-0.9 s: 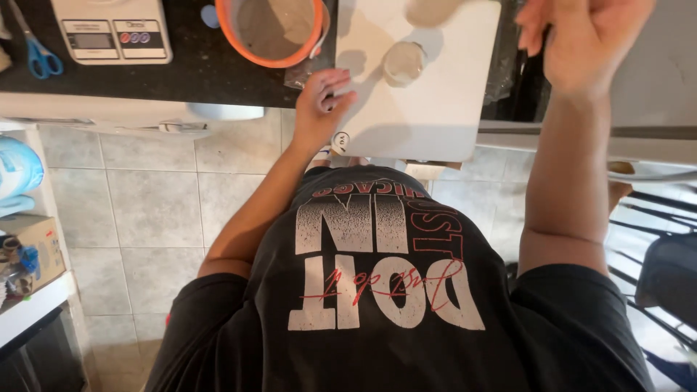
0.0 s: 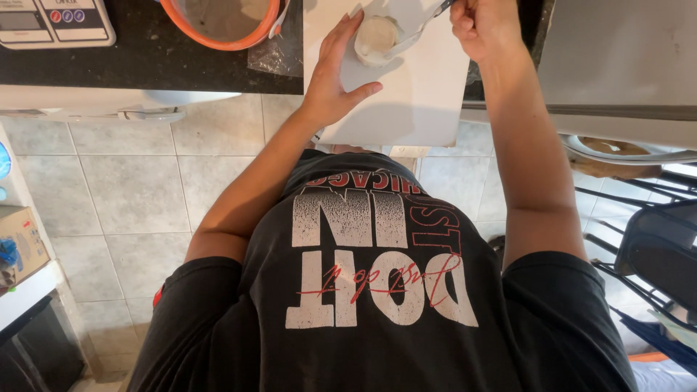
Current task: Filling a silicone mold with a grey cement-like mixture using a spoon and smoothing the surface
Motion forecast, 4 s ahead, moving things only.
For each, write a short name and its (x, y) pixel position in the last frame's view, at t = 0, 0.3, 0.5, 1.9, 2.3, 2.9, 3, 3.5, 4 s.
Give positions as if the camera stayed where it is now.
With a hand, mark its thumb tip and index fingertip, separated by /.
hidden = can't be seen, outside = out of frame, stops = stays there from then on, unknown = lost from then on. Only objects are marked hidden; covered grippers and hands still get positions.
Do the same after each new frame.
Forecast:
metal spoon with blue handle: (425, 23) (421, 19) (421, 12) outside outside outside stops
left hand: (383, 83)/(359, 17) (383, 84)/(361, 19) (383, 83)/(361, 20) (375, 84)/(351, 21) (362, 90)/(340, 34) (387, 63)/(373, 10) stops
right hand: outside outside outside outside outside/(296, 2) (363, 60)/(404, 16) stops

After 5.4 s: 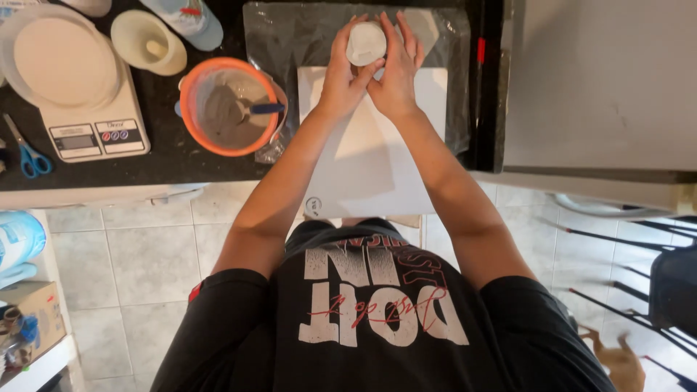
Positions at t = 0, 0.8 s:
round white silicone mold: (366, 42) (369, 22)
left hand: (381, 59)/(361, 20) (377, 61)/(341, 16)
right hand: (368, 64)/(383, 18) (415, 89)/(446, 54)

